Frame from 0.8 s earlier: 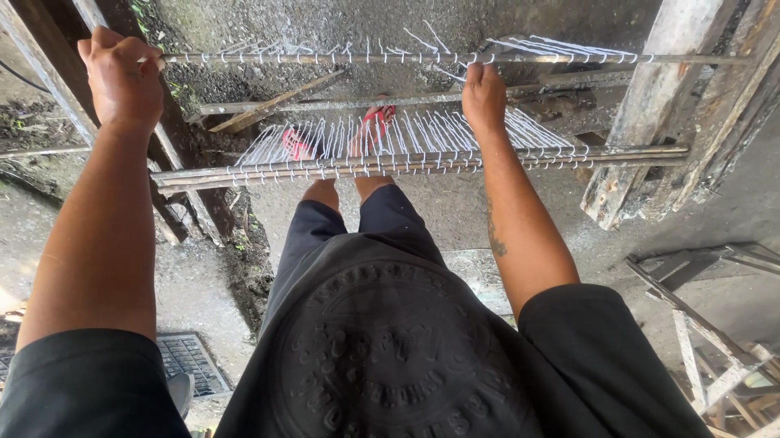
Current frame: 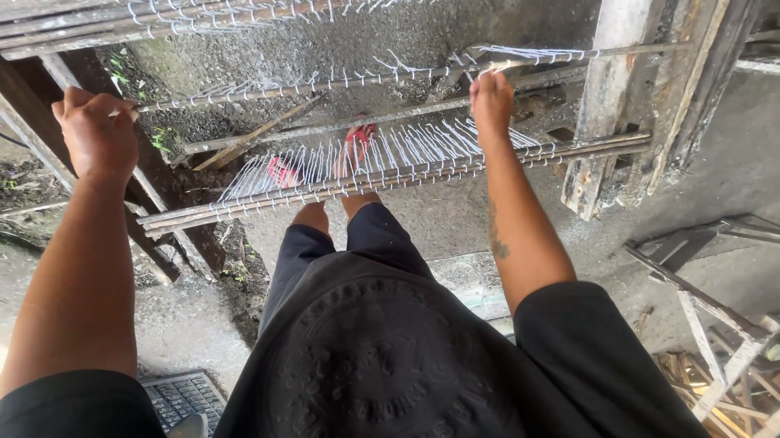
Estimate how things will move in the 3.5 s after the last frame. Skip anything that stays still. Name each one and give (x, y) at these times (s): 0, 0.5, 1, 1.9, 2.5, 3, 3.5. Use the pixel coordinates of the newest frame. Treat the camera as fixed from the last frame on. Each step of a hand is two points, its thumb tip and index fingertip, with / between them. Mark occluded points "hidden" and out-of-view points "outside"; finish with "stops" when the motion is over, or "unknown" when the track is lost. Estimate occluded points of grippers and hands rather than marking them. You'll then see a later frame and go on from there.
right hand: (484, 78)/(473, 87) (462, 76)/(455, 90) (530, 91)/(530, 75) (495, 54)/(484, 80) (551, 67)/(539, 52) (529, 74)/(518, 81) (563, 84)/(571, 52)

